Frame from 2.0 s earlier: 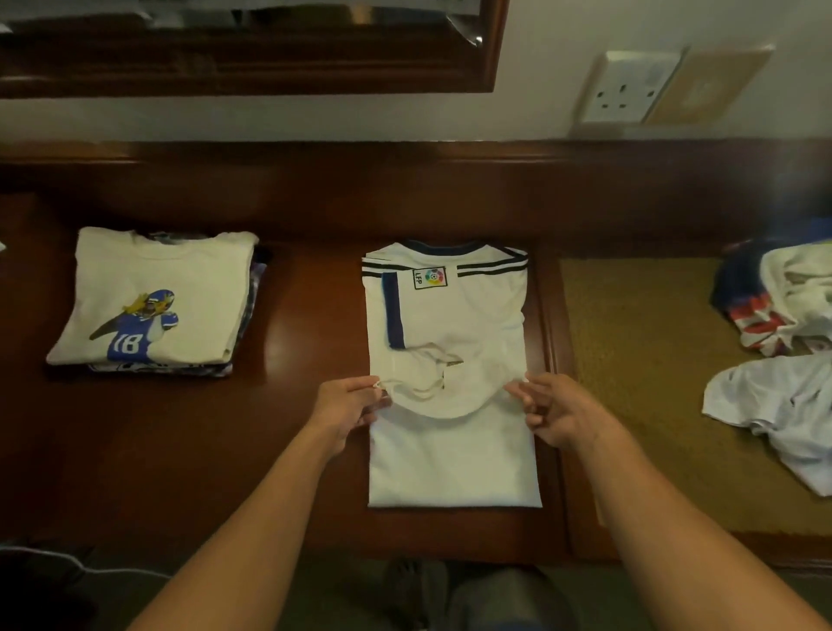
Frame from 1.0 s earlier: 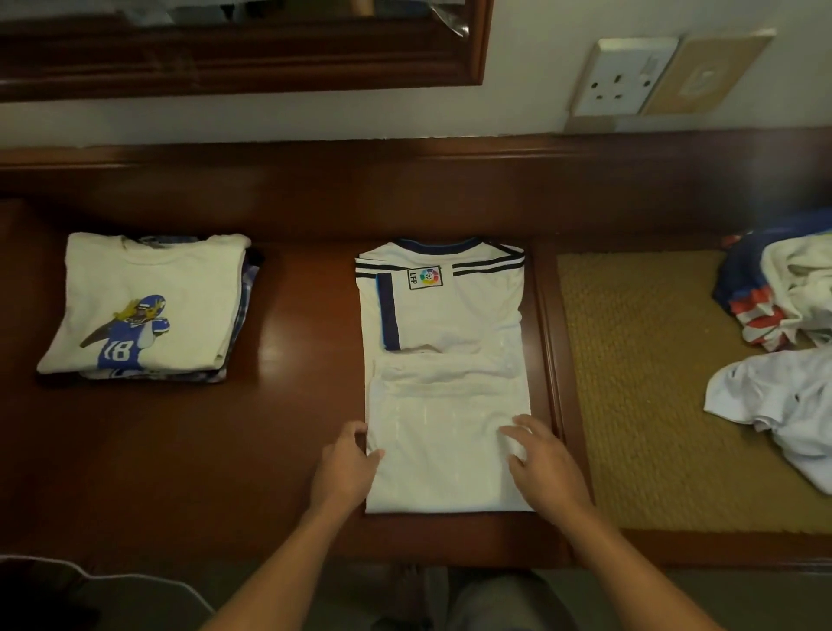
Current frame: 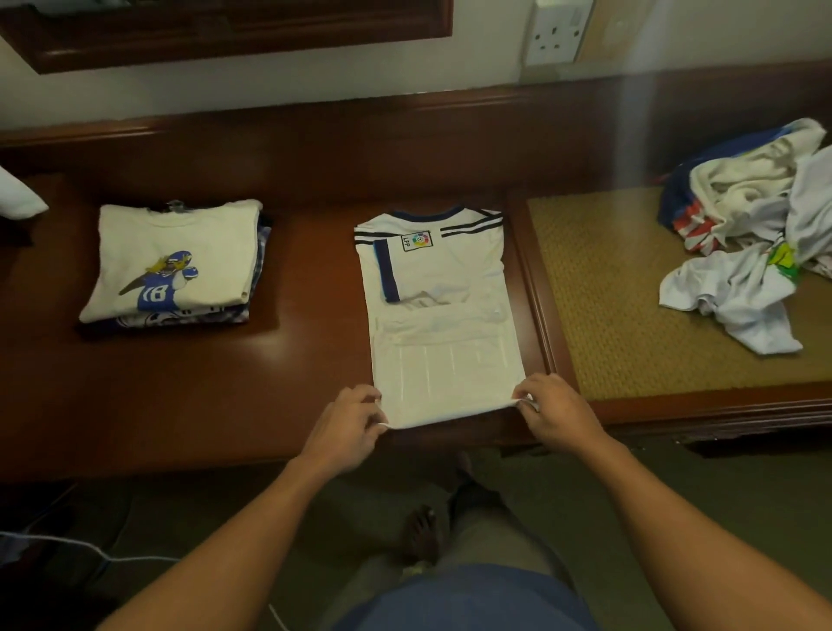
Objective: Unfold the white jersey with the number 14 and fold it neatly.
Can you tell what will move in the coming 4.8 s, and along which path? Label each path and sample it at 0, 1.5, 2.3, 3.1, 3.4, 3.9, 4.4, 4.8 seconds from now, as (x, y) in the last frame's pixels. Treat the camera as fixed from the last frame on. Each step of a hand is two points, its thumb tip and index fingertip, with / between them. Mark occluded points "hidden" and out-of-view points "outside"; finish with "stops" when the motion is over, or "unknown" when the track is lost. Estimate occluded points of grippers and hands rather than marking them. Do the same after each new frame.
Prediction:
white soccer jersey with navy trim: (438, 319) (438, 287) (434, 278) (415, 281) (407, 291) (389, 299) (392, 306) (379, 305)
left hand: (386, 424)/(388, 421) (371, 249)/(371, 252) (415, 282)/(409, 253) (351, 318)/(372, 310) (339, 300)/(375, 275) (299, 332)/(329, 318) (313, 337)/(328, 323) (299, 317)/(313, 310)
right hand: (519, 399)/(513, 395) (484, 241)/(483, 244) (447, 284)/(454, 252) (456, 281)/(438, 278) (421, 327)/(406, 318) (454, 350)/(438, 323) (457, 357)/(450, 333) (440, 334)/(436, 329)

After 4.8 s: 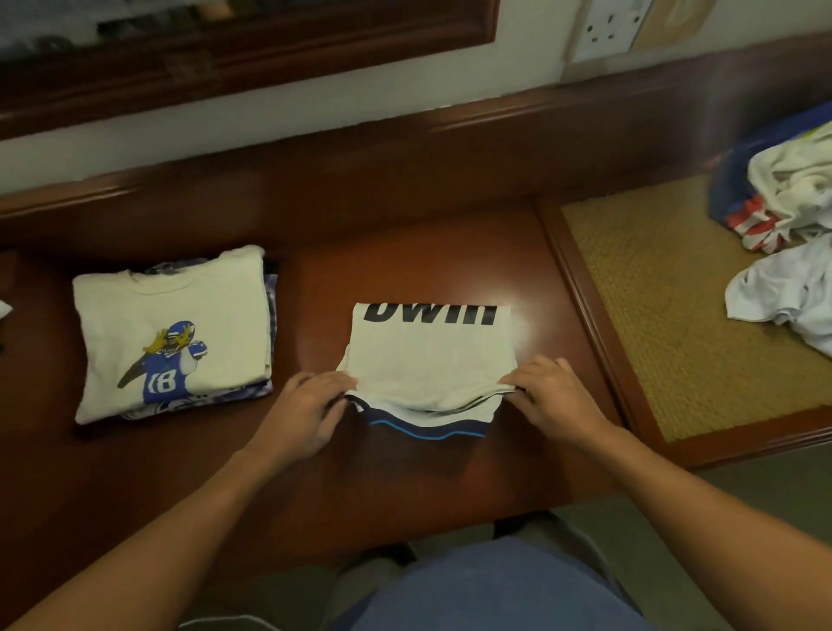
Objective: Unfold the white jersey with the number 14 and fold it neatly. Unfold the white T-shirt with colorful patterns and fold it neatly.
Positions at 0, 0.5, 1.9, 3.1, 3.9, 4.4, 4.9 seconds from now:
white soccer jersey with navy trim: (430, 368) (376, 475) (368, 457) (250, 483) (202, 493) (188, 484) (188, 484)
left hand: (342, 398)/(354, 382) (230, 469)/(246, 467) (328, 496)/(311, 439) (176, 550)/(169, 497) (136, 555)/(126, 511) (228, 561)/(209, 496) (781, 621)/(779, 515)
right hand: (505, 394)/(498, 386) (464, 456)/(468, 470) (384, 485)/(382, 430) (265, 517)/(253, 471) (217, 533)/(211, 475) (332, 549)/(360, 451) outside

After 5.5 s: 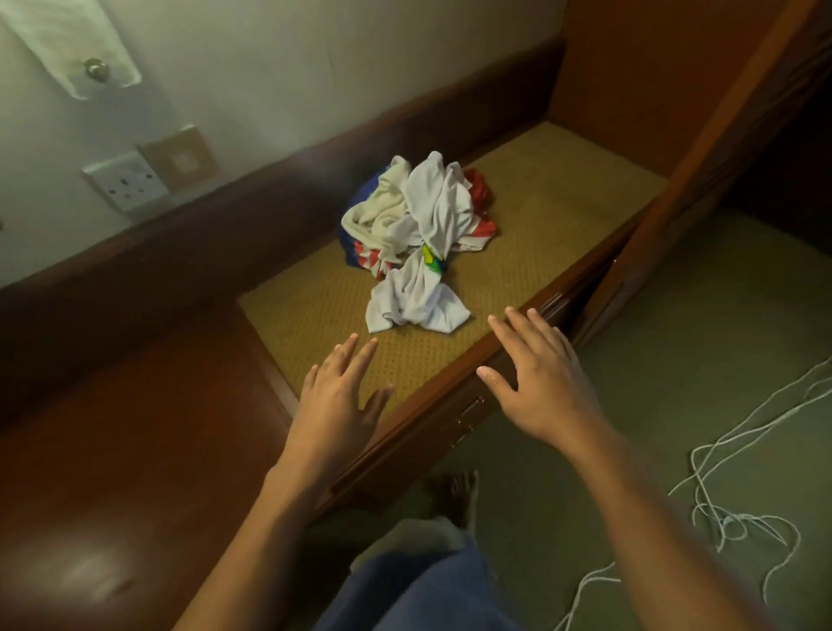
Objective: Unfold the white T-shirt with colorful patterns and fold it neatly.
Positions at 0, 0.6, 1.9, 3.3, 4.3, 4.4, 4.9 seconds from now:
white T-shirt with colorful print: (428, 254) (428, 254) (382, 297) (307, 385) (239, 477) (248, 476) (226, 507)
left hand: (390, 383)/(373, 331) (392, 299)/(388, 278) (245, 333)/(246, 338) (31, 515)/(21, 512) (220, 451)/(211, 435) (209, 451)/(209, 447) (244, 471)/(220, 484)
right hand: (483, 363)/(496, 310) (474, 270)/(464, 240) (394, 260)/(391, 262) (250, 359)/(247, 363) (228, 425)/(220, 427) (239, 415)/(228, 415) (261, 401)/(264, 397)

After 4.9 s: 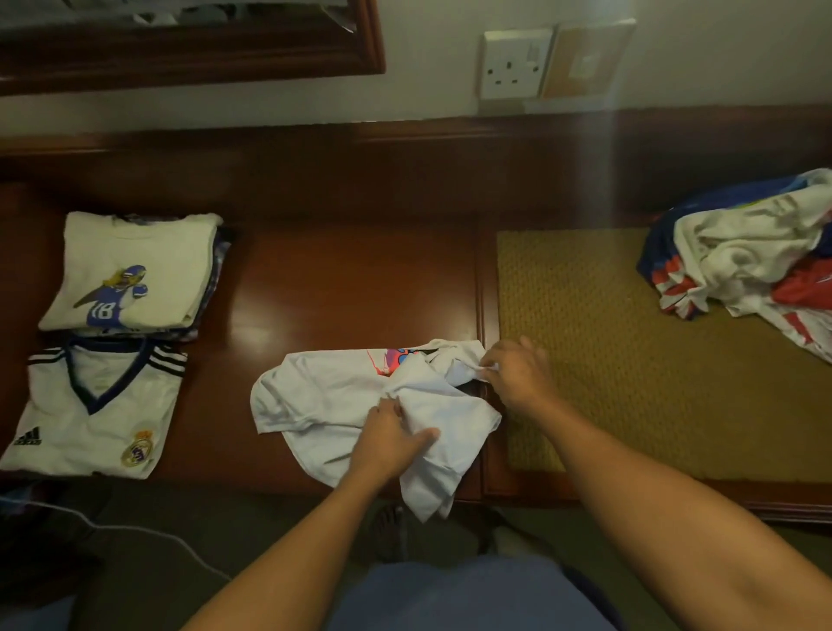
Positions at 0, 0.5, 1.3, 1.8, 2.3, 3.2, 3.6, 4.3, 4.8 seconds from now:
white T-shirt with colorful print: (383, 410) (381, 363) (325, 346) (251, 333) (61, 298) hidden hidden (359, 494) (392, 386)
left hand: (434, 426)/(405, 414) (261, 343)/(271, 343) (134, 324)/(150, 327) unknown
right hand: (478, 368)/(481, 363) (560, 280)/(541, 271) (540, 235)/(529, 232) unknown

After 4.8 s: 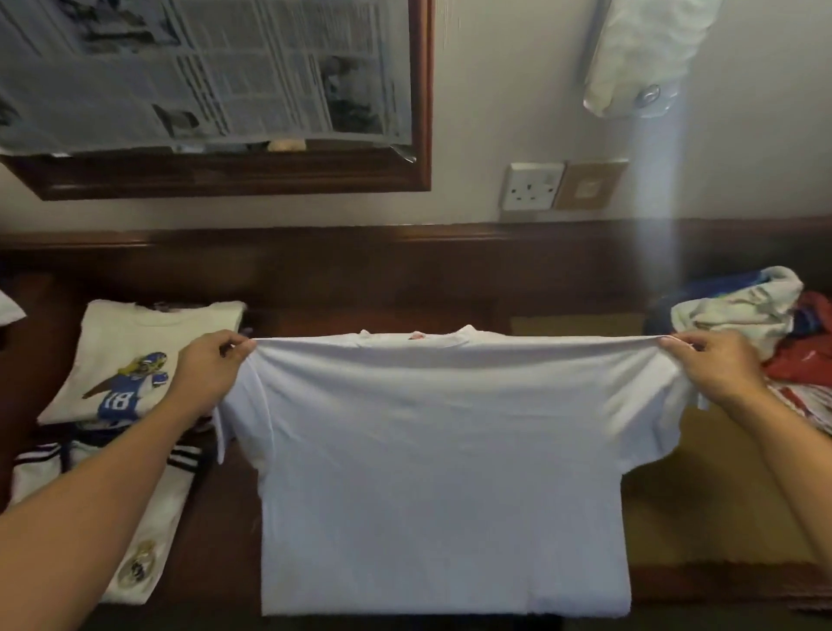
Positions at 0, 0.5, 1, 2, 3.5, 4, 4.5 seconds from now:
white T-shirt with colorful print: (445, 475) (455, 425) (454, 415) (470, 408) (472, 441) (454, 442) (410, 439)
left hand: (250, 344)/(250, 349) (313, 309)/(309, 317) (389, 325)/(386, 318) (452, 345)/(450, 331) (413, 421)/(413, 403) (277, 413)/(266, 411) (265, 418)/(256, 422)
right hand: (663, 341)/(664, 345) (610, 309)/(614, 316) (533, 320)/(535, 315) (599, 349)/(617, 342) (549, 407)/(546, 385) (377, 387)/(370, 372) (277, 364)/(277, 366)

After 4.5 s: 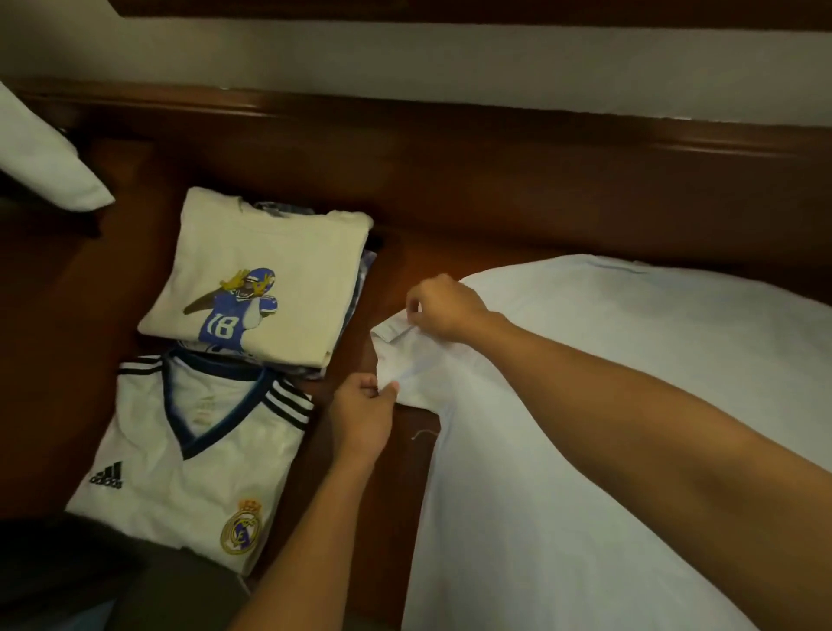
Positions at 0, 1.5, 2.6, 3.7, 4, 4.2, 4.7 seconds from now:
white T-shirt with colorful print: (598, 462) (652, 467) (641, 489) (653, 519) (688, 510) (706, 517) (743, 535)
left hand: (393, 382)/(382, 385) (444, 466)/(436, 422) (411, 589)/(389, 577) outside outside outside outside
right hand: (411, 311)/(410, 314) (635, 314)/(632, 273) (475, 397)/(450, 382) (451, 342)/(444, 333) (548, 365)/(528, 350) (572, 362)/(559, 348) (649, 371)/(626, 354)

